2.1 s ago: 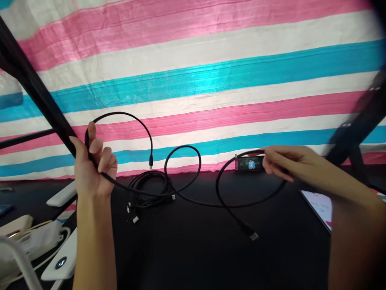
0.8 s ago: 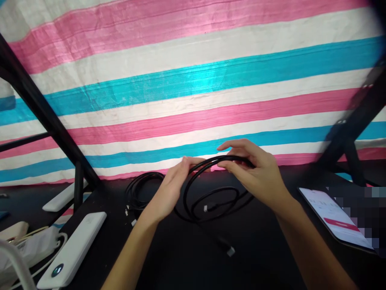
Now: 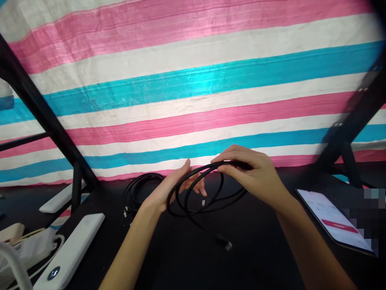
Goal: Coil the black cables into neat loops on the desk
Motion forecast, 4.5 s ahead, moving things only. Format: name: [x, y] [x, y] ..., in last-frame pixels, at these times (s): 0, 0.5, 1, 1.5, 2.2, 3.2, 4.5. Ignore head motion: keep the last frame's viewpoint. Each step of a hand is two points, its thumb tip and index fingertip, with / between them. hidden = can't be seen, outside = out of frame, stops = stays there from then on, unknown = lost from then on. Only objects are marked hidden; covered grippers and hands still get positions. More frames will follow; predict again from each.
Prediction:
black HDMI cable: [206, 193] [200, 183] [192, 169] [207, 150] [196, 162] [214, 149] [198, 180]
left hand: [191, 157]/[205, 183] [203, 170]/[191, 173] [167, 148]/[169, 158] [185, 157]/[188, 178] [175, 151]/[159, 177] [186, 156]/[168, 155] [184, 163]/[172, 182]
right hand: [215, 165]/[212, 166] [205, 168]/[205, 158] [218, 152]/[233, 168] [256, 132]/[250, 166] [230, 139]/[217, 150] [260, 143]/[245, 148] [209, 157]/[203, 144]

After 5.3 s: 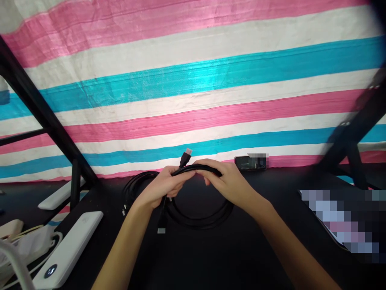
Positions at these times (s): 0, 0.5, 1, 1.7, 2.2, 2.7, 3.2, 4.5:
black HDMI cable: [199, 196] [204, 183] [217, 187] [191, 167] [185, 161] [191, 164] [201, 153] [206, 177]
left hand: [198, 171]/[182, 184] [189, 158]/[169, 179] [191, 155]/[179, 183] [173, 151]/[158, 175] [165, 162]/[159, 182] [169, 165]/[164, 177] [193, 167]/[203, 174] [172, 147]/[173, 174]
right hand: [197, 169]/[190, 167] [209, 153]/[205, 163] [215, 155]/[210, 153] [201, 157]/[201, 162] [190, 170]/[187, 174] [199, 199]/[183, 177] [212, 150]/[209, 164] [223, 144]/[223, 164]

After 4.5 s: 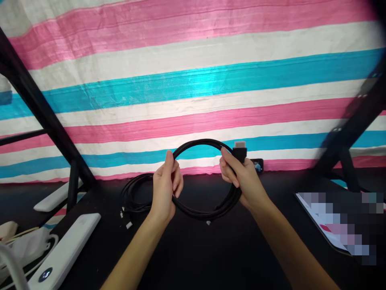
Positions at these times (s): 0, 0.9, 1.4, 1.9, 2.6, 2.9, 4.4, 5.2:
black HDMI cable: [205, 179] [199, 178] [199, 190] [199, 189] [195, 185] [194, 186] [199, 188] [199, 188]
black HDMI cable: [139, 193] [139, 193] [139, 193] [139, 193] [139, 193] [145, 191] [166, 166] hidden
left hand: [172, 149]/[173, 176] [188, 185]/[184, 180] [189, 185]/[182, 180] [207, 211]/[208, 203] [185, 174]/[180, 173] [149, 179]/[143, 176] [151, 151]/[141, 157] [155, 145]/[167, 152]
right hand: [222, 147]/[222, 166] [210, 172]/[210, 180] [209, 189]/[214, 195] [218, 190]/[225, 197] [200, 204]/[196, 206] [197, 203]/[194, 203] [190, 176]/[187, 175] [222, 146]/[211, 148]

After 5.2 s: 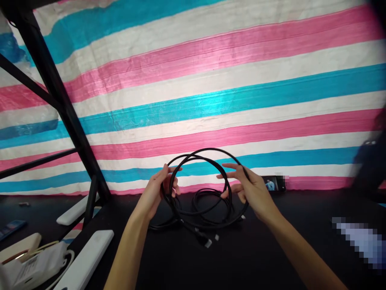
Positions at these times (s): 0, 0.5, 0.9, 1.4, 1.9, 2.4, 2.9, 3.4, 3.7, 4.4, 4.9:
black HDMI cable: [202, 189] [208, 189] [214, 185] [219, 211] [215, 208] [211, 194] [201, 193] [211, 203] [219, 218] [229, 229] [215, 219]
left hand: [169, 163]/[180, 169] [126, 155]/[133, 168] [141, 161]/[149, 163] [171, 185]/[163, 204] [154, 170]/[153, 176] [115, 158]/[119, 166] [140, 163]/[146, 167] [164, 166]/[168, 166] [203, 183]/[203, 188] [226, 207]/[224, 193] [209, 190]/[206, 191]
right hand: [235, 164]/[224, 165] [301, 144]/[291, 152] [327, 145]/[329, 150] [307, 144]/[301, 148] [356, 142]/[341, 149] [335, 141]/[316, 149] [226, 183]/[218, 165] [228, 177]/[242, 194] [229, 179]/[239, 190] [219, 188]/[228, 193] [212, 197]/[217, 199]

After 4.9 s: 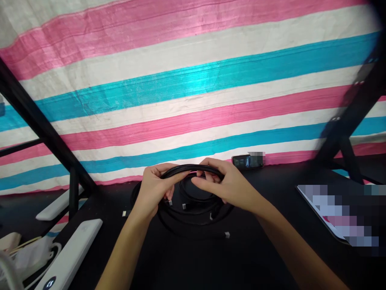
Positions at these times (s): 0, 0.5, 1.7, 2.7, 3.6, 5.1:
black HDMI cable: [195, 197] [207, 167] [205, 193] [205, 166] [212, 161] [205, 182]
left hand: [190, 171]/[188, 172] [182, 155]/[186, 174] [191, 165]/[190, 178] [180, 160]/[172, 161] [192, 168]/[193, 167] [180, 155]/[180, 177]
right hand: [193, 177]/[199, 178] [233, 138]/[223, 146] [201, 165]/[200, 167] [220, 161]/[220, 160] [228, 154]/[230, 151] [218, 143]/[208, 143]

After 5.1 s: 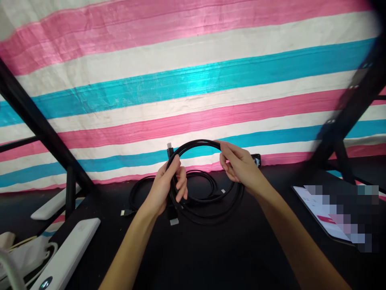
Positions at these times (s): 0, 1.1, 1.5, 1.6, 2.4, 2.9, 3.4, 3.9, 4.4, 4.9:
black HDMI cable: [206, 181] [193, 171] [199, 163] [199, 164] [194, 177] [196, 180] [198, 184] stops
black HDMI cable: [144, 194] [144, 194] [144, 194] [144, 194] [144, 194] [144, 194] [144, 194] [151, 193] [153, 182] [173, 164]
left hand: [181, 155]/[181, 177] [190, 177]/[187, 203] [197, 169]/[207, 192] [196, 168]/[207, 192] [205, 185]/[209, 193] [208, 188]/[210, 208] [215, 192]/[232, 207] [146, 185]/[139, 182] [148, 171]/[146, 174] [145, 145]/[149, 154]
right hand: [219, 143]/[209, 143] [218, 146]/[220, 158] [219, 147]/[230, 162] [221, 147]/[230, 161] [208, 173]/[204, 170] [211, 180]/[209, 178] [212, 179]/[211, 177] [215, 165]/[214, 158] [210, 167]/[208, 164] [197, 164]/[189, 167]

